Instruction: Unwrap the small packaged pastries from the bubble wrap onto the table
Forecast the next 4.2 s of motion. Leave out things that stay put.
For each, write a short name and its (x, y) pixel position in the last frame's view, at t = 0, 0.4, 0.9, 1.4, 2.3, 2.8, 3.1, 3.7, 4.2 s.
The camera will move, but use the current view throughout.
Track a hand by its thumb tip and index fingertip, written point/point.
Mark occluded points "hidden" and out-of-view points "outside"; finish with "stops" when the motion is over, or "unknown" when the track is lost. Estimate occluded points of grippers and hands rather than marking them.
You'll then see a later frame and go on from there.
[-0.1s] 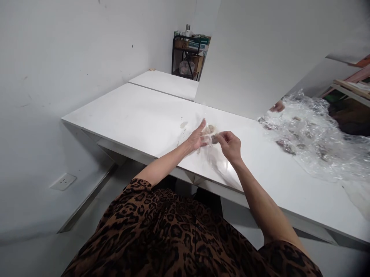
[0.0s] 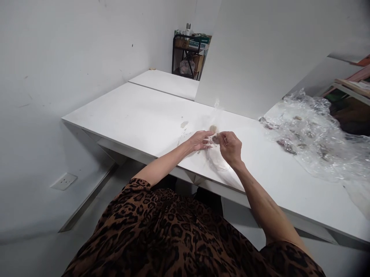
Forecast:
clear bubble wrap sheet: (210, 135) (213, 141) (217, 117) (242, 91) (226, 62) (200, 95) (196, 129) (201, 134) (267, 126)
small gray-brown pastry: (216, 139) (217, 139) (219, 139) (220, 139) (206, 147) (208, 132) (217, 136) hidden hidden
left hand: (215, 132)/(212, 134) (208, 126)/(211, 123) (225, 93)/(229, 92) (243, 60)/(256, 47) (186, 6)/outside (179, 59)/(179, 40) (194, 87)/(197, 78) (212, 107)/(217, 99) (249, 83)/(287, 61)
right hand: (218, 135)/(219, 139) (227, 134)/(231, 133) (220, 140)/(222, 137) (232, 128)/(233, 123) (202, 153)/(202, 147) (207, 134)/(207, 128) (221, 143)/(217, 139) (278, 121)/(293, 110) (238, 137)/(211, 140)

